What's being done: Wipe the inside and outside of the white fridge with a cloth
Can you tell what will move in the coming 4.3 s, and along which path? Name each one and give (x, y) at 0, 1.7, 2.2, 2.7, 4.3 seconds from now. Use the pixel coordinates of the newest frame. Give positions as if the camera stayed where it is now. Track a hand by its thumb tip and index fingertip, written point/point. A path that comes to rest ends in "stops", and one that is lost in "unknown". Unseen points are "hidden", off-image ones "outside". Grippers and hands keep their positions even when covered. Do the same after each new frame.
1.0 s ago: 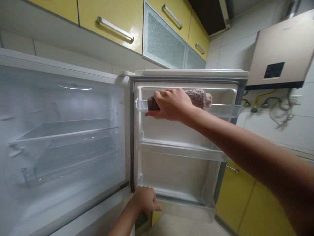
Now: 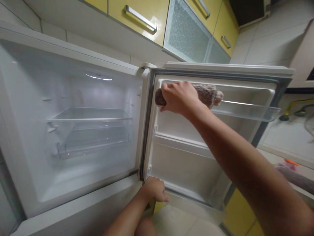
brown and cream patterned cloth: (196, 96) (208, 101) (169, 104) (165, 116) (174, 122)
white fridge door with clear shelves: hidden (199, 140) (199, 133) (203, 135) (201, 138)
right hand: (162, 109)/(167, 92) (170, 104)/(172, 85) (154, 127)/(144, 119) (168, 134)/(154, 122) (178, 138)/(164, 134)

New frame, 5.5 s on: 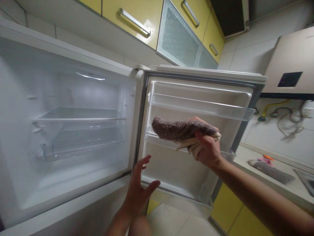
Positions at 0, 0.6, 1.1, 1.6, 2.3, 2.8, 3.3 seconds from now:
brown and cream patterned cloth: (185, 132) (97, 196) (120, 214) (117, 215) (118, 223) (161, 180) (160, 195)
left hand: (157, 179)/(149, 159) (78, 193)/(73, 188) (103, 204)/(107, 201) (112, 211)/(110, 207) (113, 228)/(111, 206) (148, 167)/(154, 157) (177, 194)/(169, 190)
right hand: (193, 132)/(182, 130) (117, 171)/(111, 175) (132, 205)/(133, 198) (134, 197)/(130, 194) (125, 213)/(127, 203) (180, 172)/(183, 170) (229, 174)/(226, 169)

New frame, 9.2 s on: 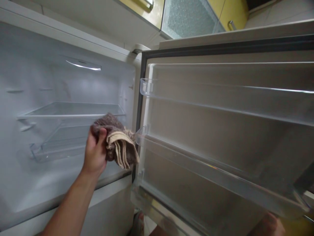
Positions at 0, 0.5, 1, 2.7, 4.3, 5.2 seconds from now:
brown and cream patterned cloth: (116, 140) (168, 157) (187, 167) outside (144, 119) (190, 157)
white fridge door with clear shelves: (216, 144) (215, 141) (212, 143) (212, 157) (214, 144) (213, 142)
left hand: (106, 126)/(105, 124) (223, 160)/(193, 157) (251, 185)/(217, 167) unknown
right hand: (250, 202)/(256, 219) (256, 206)/(249, 206) (263, 208)/(254, 206) (270, 221)/(256, 213) (260, 206)/(254, 209) (261, 207)/(249, 202)

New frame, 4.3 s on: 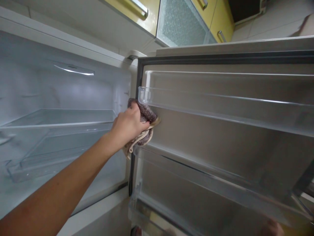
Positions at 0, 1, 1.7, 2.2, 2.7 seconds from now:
brown and cream patterned cloth: (141, 127) (192, 166) (128, 178) (204, 204) hidden
left hand: (147, 121)/(137, 110) (272, 196)/(223, 174) (125, 182)/(131, 180) (223, 206)/(211, 197) unknown
right hand: (261, 210)/(254, 213) (262, 212)/(249, 206) (263, 212)/(248, 207) unknown

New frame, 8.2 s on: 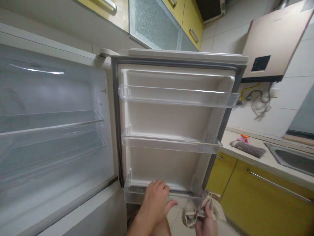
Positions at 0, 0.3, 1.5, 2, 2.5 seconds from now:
brown and cream patterned cloth: (200, 208) (210, 200) (229, 171) (203, 119) (160, 36)
white fridge door with clear shelves: (172, 128) (173, 128) (173, 131) (178, 134) (182, 137)
left hand: (176, 203)/(168, 194) (178, 204)/(168, 198) (178, 209)/(167, 202) (179, 214)/(167, 203) (180, 212)/(168, 200)
right hand: (206, 201)/(203, 200) (212, 192)/(212, 191) (222, 163)/(227, 161) unknown

